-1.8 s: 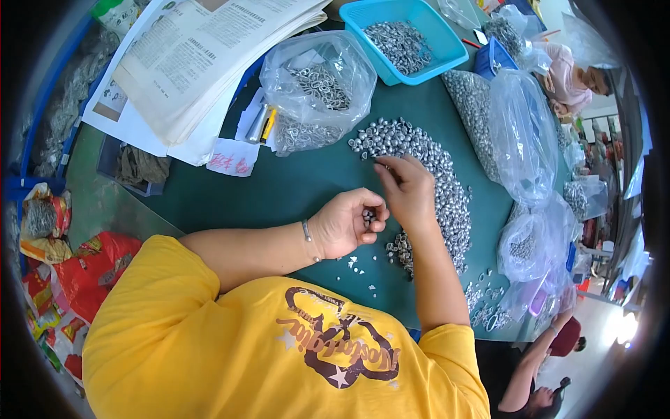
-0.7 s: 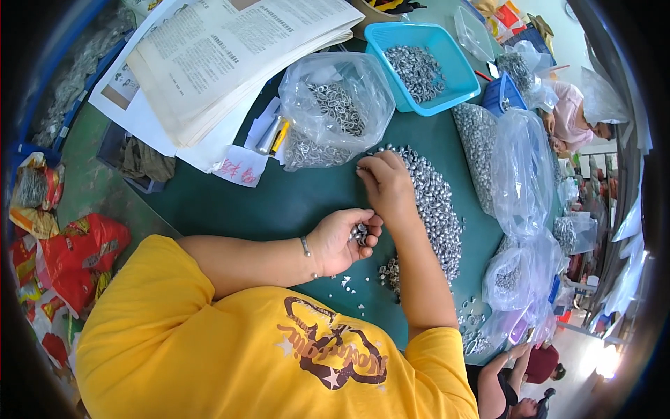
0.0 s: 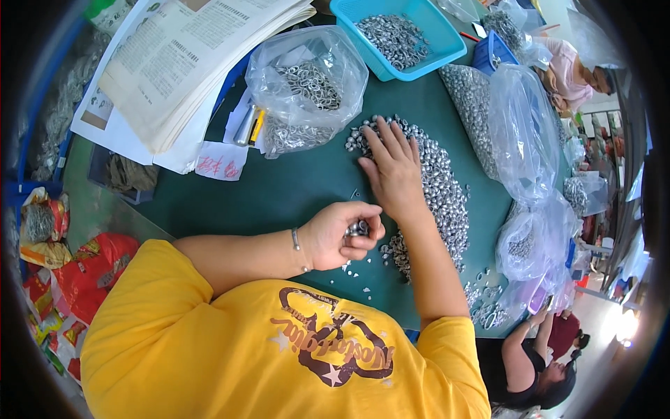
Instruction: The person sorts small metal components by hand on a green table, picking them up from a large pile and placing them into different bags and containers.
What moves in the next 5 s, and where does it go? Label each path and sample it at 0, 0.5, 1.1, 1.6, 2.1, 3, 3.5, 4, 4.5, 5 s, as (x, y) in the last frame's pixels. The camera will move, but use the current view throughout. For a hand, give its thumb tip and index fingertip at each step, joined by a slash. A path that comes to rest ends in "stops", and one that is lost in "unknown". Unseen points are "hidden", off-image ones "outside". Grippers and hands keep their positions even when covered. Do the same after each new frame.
handful of silver metal caps: (358, 228) (317, 163) (311, 150) (305, 145) (300, 141) (331, 168) (326, 161) (320, 154) (313, 147) (293, 133)
left hand: (373, 205)/(368, 224) (322, 132)/(321, 148) (313, 122)/(312, 135) unknown
right hand: (367, 159)/(371, 131) (362, 250)/(365, 212) (381, 177)/(381, 170) (404, 192)/(394, 184) (374, 174)/(370, 165) (375, 162)/(374, 153) (376, 168)/(382, 160) (378, 175)/(378, 166) (390, 184)/(386, 177) (363, 168)/(364, 162)

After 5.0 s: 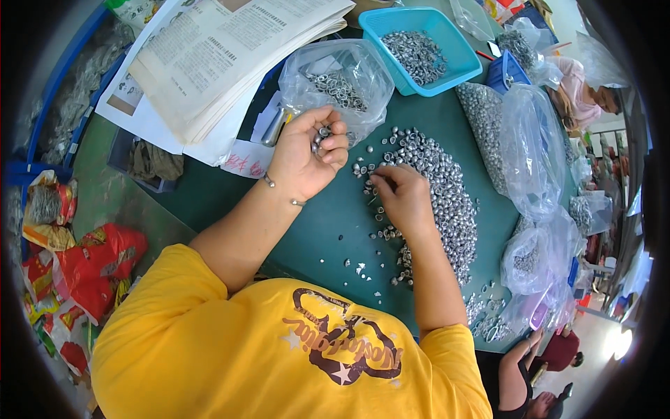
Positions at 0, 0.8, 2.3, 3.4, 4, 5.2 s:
handful of silver metal caps: (320, 138) (323, 141) (324, 141) (325, 144) (372, 201) (373, 204)
left hand: (326, 109)/(332, 118) (330, 109)/(333, 120) (329, 110)/(334, 120) (331, 114)/(336, 124) (395, 205)/(397, 205) (396, 216)/(397, 206)
right hand: (381, 177)/(383, 171) (377, 168)/(377, 162) (365, 173)/(366, 169) (397, 202)/(400, 191) (402, 212)/(408, 205) (408, 217)/(405, 212)

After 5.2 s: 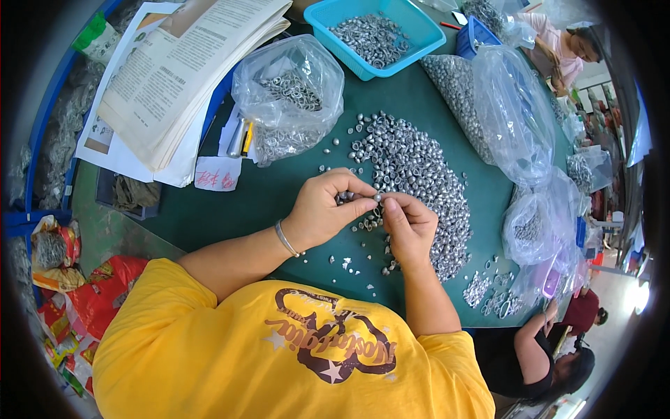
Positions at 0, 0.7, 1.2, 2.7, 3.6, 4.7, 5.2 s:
handful of silver metal caps: (344, 196) (298, 154) (300, 154) (302, 155) hidden (308, 160) (307, 160)
left hand: (371, 204)/(370, 194) (302, 127)/(317, 130) (303, 129)/(317, 130) (307, 132)/(320, 134) unknown
right hand: (385, 203)/(381, 198) (404, 117)/(391, 114) (352, 184)/(351, 183) (370, 200)/(368, 194) (369, 210)/(367, 205) (352, 219)/(359, 209) (379, 232)/(369, 230)

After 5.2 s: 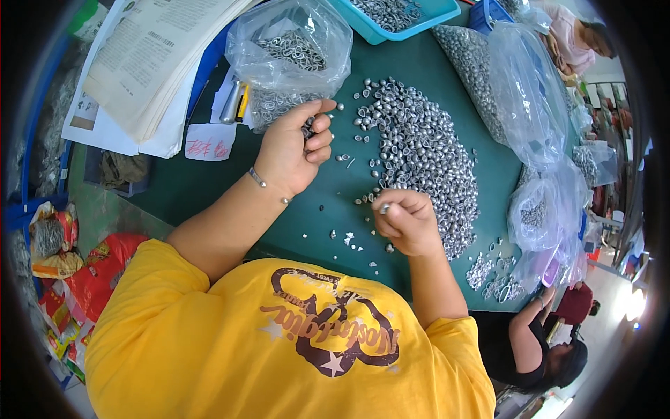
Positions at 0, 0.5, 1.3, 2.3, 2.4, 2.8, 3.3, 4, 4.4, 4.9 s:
handful of silver metal caps: (309, 127) (309, 128) (310, 129) (309, 129) (309, 129) (309, 129) (318, 140) stops
handful of silver metal caps: (385, 208) hidden hidden hidden hidden (422, 191) (431, 195) (421, 173) (418, 174) (422, 183)
right hand: (386, 208)/(375, 205) (378, 203)/(378, 197) (400, 176)/(399, 174) (395, 178)/(395, 173) (390, 179)/(392, 172) (397, 190)/(395, 183) (424, 180)/(419, 176) (399, 162)/(397, 160) (392, 168)/(390, 159) (428, 168)/(420, 155)

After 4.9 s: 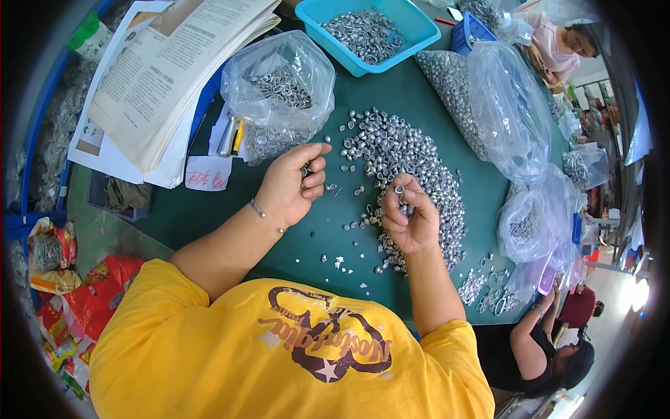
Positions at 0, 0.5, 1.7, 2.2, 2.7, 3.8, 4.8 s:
handful of silver metal caps: (405, 206) (415, 210) (417, 210) (419, 203) (422, 196) (412, 198) (416, 201)
right hand: (410, 192)/(402, 180) (422, 189)/(412, 186) (412, 182)/(411, 193) (387, 179)/(388, 177) (395, 193)/(395, 187) (410, 172)/(402, 183) (422, 174)/(417, 176)

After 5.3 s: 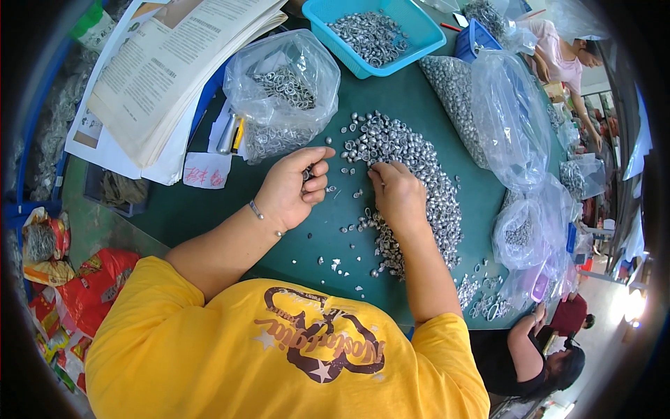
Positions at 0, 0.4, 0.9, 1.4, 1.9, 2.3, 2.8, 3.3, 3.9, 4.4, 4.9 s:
pile of small silver metal caps: (410, 176) (410, 176) (410, 176) (410, 176) (410, 176) (416, 194) (413, 203) (423, 204) (424, 213) stops
handful of silver metal caps: (307, 174) (306, 175) (323, 177) hidden hidden hidden hidden hidden hidden hidden hidden
handful of silver metal caps: (398, 202) (384, 198) (364, 210) (466, 195) hidden hidden hidden hidden hidden hidden hidden
right hand: (375, 174)/(380, 171) (377, 180)/(372, 176) (376, 185)/(360, 186) (485, 174)/(473, 182) (547, 139)/(540, 127) (356, 242)/(377, 204) (328, 279)/(343, 232) (353, 248)/(379, 214) (356, 270)/(371, 246) (413, 253)/(419, 249) (393, 265)/(401, 266)

